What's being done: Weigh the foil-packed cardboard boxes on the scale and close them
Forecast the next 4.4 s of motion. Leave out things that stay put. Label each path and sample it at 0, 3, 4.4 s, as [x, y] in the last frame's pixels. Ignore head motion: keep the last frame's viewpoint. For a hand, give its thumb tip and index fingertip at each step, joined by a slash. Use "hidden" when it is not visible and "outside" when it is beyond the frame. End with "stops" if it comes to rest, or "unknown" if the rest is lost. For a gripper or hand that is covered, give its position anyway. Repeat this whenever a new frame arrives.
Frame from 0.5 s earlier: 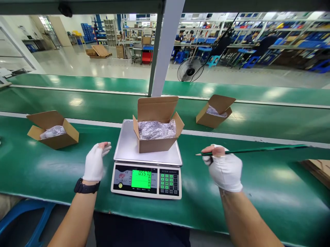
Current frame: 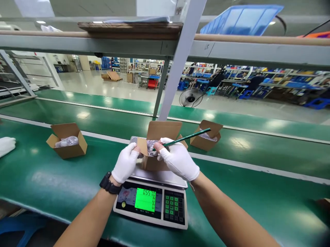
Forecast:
green pencil: [183, 139] [239, 169] [182, 137]
cardboard box with foil pack: [160, 148] [70, 151] [70, 151]
cardboard box with foil pack: [206, 137] [171, 150] [166, 147]
left hand: [141, 146]/[143, 150] [111, 160]/[109, 165] [143, 145]/[146, 153]
right hand: [154, 142]/[157, 151] [197, 145]/[191, 144] [155, 143]/[158, 151]

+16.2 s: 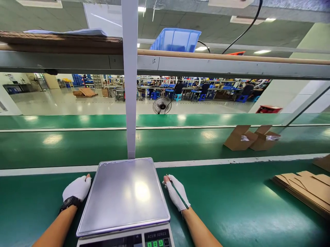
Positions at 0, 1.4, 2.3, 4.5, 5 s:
green pencil: [178, 193] [178, 193] [177, 193] [183, 168] [203, 143]
cardboard box with foil pack: [240, 139] [240, 139] [240, 139] [146, 165] [135, 171]
cardboard box with foil pack: [265, 139] [265, 139] [265, 139] [265, 139] [187, 141]
right hand: [165, 177]/[165, 184] [165, 177]/[166, 184] [165, 177]/[166, 184] [162, 155]/[165, 163] [199, 138]/[203, 141]

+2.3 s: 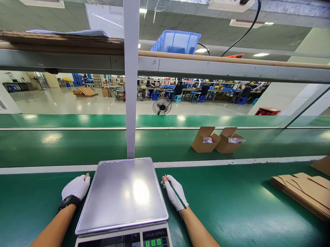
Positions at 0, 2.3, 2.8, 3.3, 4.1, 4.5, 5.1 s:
green pencil: [176, 193] [182, 168] [202, 144] [195, 152] [226, 178] [137, 153] [135, 154]
cardboard box with foil pack: [205, 141] [145, 164] [134, 170] [134, 170] [134, 170] [129, 168] [127, 169]
cardboard box with foil pack: [229, 141] [229, 141] [186, 141] [176, 147] [189, 200] stops
right hand: [164, 177]/[164, 184] [161, 155]/[164, 163] [198, 139]/[202, 142] [187, 146]/[189, 153] [187, 168]/[177, 174] [114, 169]/[119, 178] [111, 170]/[116, 179]

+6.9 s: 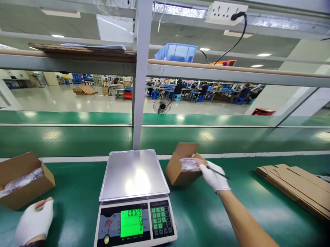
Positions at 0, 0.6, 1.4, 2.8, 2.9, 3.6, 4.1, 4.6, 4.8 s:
green pencil: [216, 172] [187, 167] [211, 159] [147, 147] [147, 147] [169, 158] [173, 164] [170, 167] [169, 168]
cardboard box with foil pack: [185, 165] [144, 159] [143, 158] [139, 158] [139, 158] [140, 161] [142, 167] stops
left hand: [61, 196]/[55, 201] [88, 179]/[87, 183] [96, 168]/[97, 172] [117, 162]/[124, 164] [117, 162]/[125, 164] [131, 157]/[127, 148] [132, 172]/[132, 159] [133, 169]/[134, 159] [133, 169]/[134, 160]
right hand: [198, 161]/[197, 163] [172, 155]/[170, 156] [190, 153]/[184, 160] [126, 158]/[130, 167] [126, 158]/[130, 167] [152, 149]/[149, 145] [154, 165]/[152, 158] [150, 165]/[150, 159] [150, 164]/[150, 158]

